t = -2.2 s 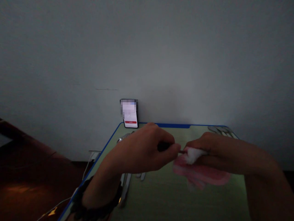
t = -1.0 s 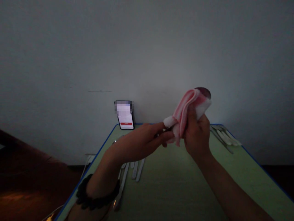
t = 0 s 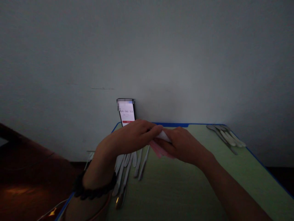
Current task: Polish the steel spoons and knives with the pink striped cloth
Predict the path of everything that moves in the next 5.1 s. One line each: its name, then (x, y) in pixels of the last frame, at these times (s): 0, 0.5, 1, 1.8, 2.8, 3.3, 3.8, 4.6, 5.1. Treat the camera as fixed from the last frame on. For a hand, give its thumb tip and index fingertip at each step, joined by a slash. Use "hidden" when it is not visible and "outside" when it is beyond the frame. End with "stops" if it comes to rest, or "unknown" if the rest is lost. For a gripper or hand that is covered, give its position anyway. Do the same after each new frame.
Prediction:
pink and white striped cloth: (162, 146) (167, 147) (194, 154) (178, 142) (190, 163) (189, 154) (198, 158) (192, 149) (174, 146)
steel spoon: (161, 130) (166, 133) (171, 137) (159, 127) (175, 130) (172, 130) (174, 131) (175, 130) (166, 129)
left hand: (164, 129)/(155, 143) (166, 129)/(153, 144) (159, 124)/(152, 137) (166, 127)/(154, 136) (183, 136)/(170, 142) (171, 130)/(157, 137) (176, 129)/(163, 140) (164, 122)/(151, 134) (166, 123)/(153, 134)
right hand: (156, 141)/(160, 142) (159, 145)/(165, 145) (183, 150)/(184, 153) (176, 131)/(175, 130) (176, 140)/(176, 147) (174, 137)/(177, 143) (181, 139)/(183, 146) (182, 134)/(186, 142) (174, 138)/(169, 140)

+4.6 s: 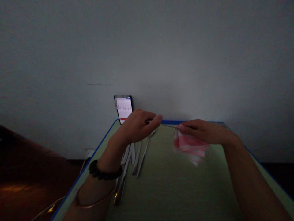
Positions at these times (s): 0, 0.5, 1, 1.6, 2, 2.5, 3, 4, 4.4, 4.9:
pink and white striped cloth: (190, 145) (172, 143) (173, 150) (184, 144) (191, 139) (173, 149) (178, 152) (170, 143) stops
steel spoon: (173, 127) (163, 126) (160, 125) (162, 122) (160, 117) (170, 125) (183, 132) (223, 133) (214, 127) (215, 128)
left hand: (162, 119)/(149, 131) (164, 120)/(151, 130) (170, 122)/(158, 133) (149, 110)/(143, 126) (139, 107)/(134, 122) (162, 117)/(153, 128) (186, 135)/(180, 136) (199, 151)/(202, 146) stops
right hand: (180, 131)/(184, 139) (172, 135)/(167, 137) (166, 133)/(165, 138) (175, 129)/(178, 136) (182, 125)/(186, 133) (173, 130)/(171, 134) (185, 137)/(184, 141) (220, 126)/(218, 127) (217, 127)/(215, 129) (216, 127)/(216, 129)

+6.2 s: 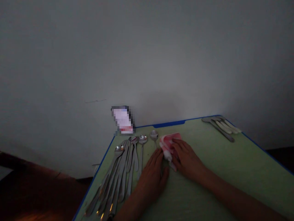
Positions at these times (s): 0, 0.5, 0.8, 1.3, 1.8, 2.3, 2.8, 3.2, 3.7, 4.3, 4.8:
pink and white striped cloth: (169, 145) (170, 147) (191, 133) (175, 159) (173, 156) (178, 163) (180, 154) stops
steel spoon: (156, 147) (159, 151) (159, 152) (159, 147) stops
left hand: (165, 168)/(165, 153) (166, 169)/(163, 153) (168, 168)/(163, 151) (169, 167)/(171, 153) (166, 164)/(164, 162) (166, 163)/(163, 145) (175, 172)/(178, 165) (172, 170)/(176, 164) (171, 168)/(174, 165) (170, 167)/(173, 164) (171, 167)/(172, 158)
right hand: (174, 156)/(171, 147) (175, 148)/(173, 144) (190, 130)/(183, 126) (176, 152)/(173, 148) (180, 142)/(176, 133) (183, 143)/(178, 137) (186, 137)/(184, 133) (189, 133)/(186, 131) (185, 137)/(184, 127) (185, 139)/(187, 121) (191, 137)/(185, 130)

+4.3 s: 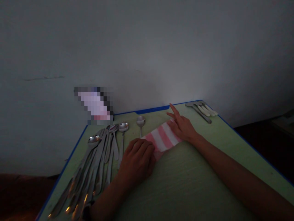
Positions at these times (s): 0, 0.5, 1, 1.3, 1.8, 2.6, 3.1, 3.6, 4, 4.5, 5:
pink and white striped cloth: (163, 138) (162, 137) (163, 128) (162, 128) (163, 129) (164, 130) (164, 130) (163, 126) (175, 118) (178, 114) (154, 120)
steel spoon: (141, 134) (141, 134) (141, 134) (141, 134) (141, 134) (141, 134) (141, 134) (145, 135) (155, 139) stops
left hand: (153, 153)/(156, 150) (154, 152)/(155, 144) (150, 153)/(156, 144) (151, 152)/(156, 143) (151, 151)/(155, 142) (151, 151)/(152, 144) (159, 155)/(159, 144) (153, 152)/(152, 138) (159, 157)/(159, 142) (160, 158)/(158, 153) (160, 158)/(159, 150)
right hand: (168, 124)/(171, 105) (175, 122)/(169, 115) (177, 120)/(173, 109) (176, 121)/(173, 112) (176, 119)/(173, 114) (175, 120)/(172, 116) (179, 116)/(176, 111) (171, 121)/(172, 118) (181, 110)/(181, 111) (183, 112)/(182, 105) (163, 131)/(159, 126)

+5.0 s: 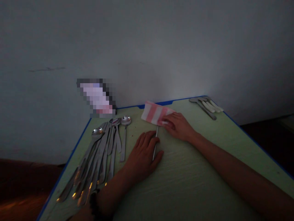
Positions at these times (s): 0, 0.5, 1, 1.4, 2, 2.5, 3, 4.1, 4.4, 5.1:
pink and white striped cloth: (157, 114) (157, 119) (159, 115) (161, 116) (161, 116) (157, 115) (162, 117) (159, 119) (163, 114) (160, 119)
left hand: (161, 152)/(161, 145) (161, 150)/(159, 150) (156, 147)/(158, 134) (152, 146)/(156, 135) (158, 147)/(158, 134) (157, 146)/(158, 133) (155, 141)/(157, 145) (156, 141)/(157, 146) (156, 142)/(157, 148) (157, 144)/(158, 148)
right hand: (166, 126)/(161, 121) (166, 122)/(162, 119) (171, 121)/(164, 116) (172, 119)/(169, 118) (169, 114)/(170, 113) (165, 114)/(166, 112) (165, 113)/(162, 114) (161, 115)/(159, 124) (165, 110)/(165, 120) (161, 117)/(160, 124)

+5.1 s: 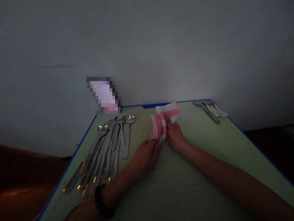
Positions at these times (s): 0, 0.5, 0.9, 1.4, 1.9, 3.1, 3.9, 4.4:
pink and white striped cloth: (164, 120) (166, 118) (174, 113) (172, 118) (170, 119) (165, 118) (169, 118) (162, 117)
steel spoon: (161, 138) (157, 133) (160, 130) (160, 131) (159, 133) (159, 135) (158, 130) (160, 134)
left hand: (160, 144)/(160, 148) (157, 139)/(159, 144) (157, 140)/(159, 143) (157, 141)/(159, 143) (158, 141)/(159, 144) (157, 140)/(159, 145) (156, 138)/(158, 143) (158, 142)/(159, 146)
right hand: (165, 118)/(164, 125) (170, 116)/(167, 114) (177, 107)/(172, 106) (177, 108)/(172, 108) (173, 110)/(169, 110) (167, 114)/(163, 115) (181, 120)/(181, 136) (166, 118)/(165, 114)

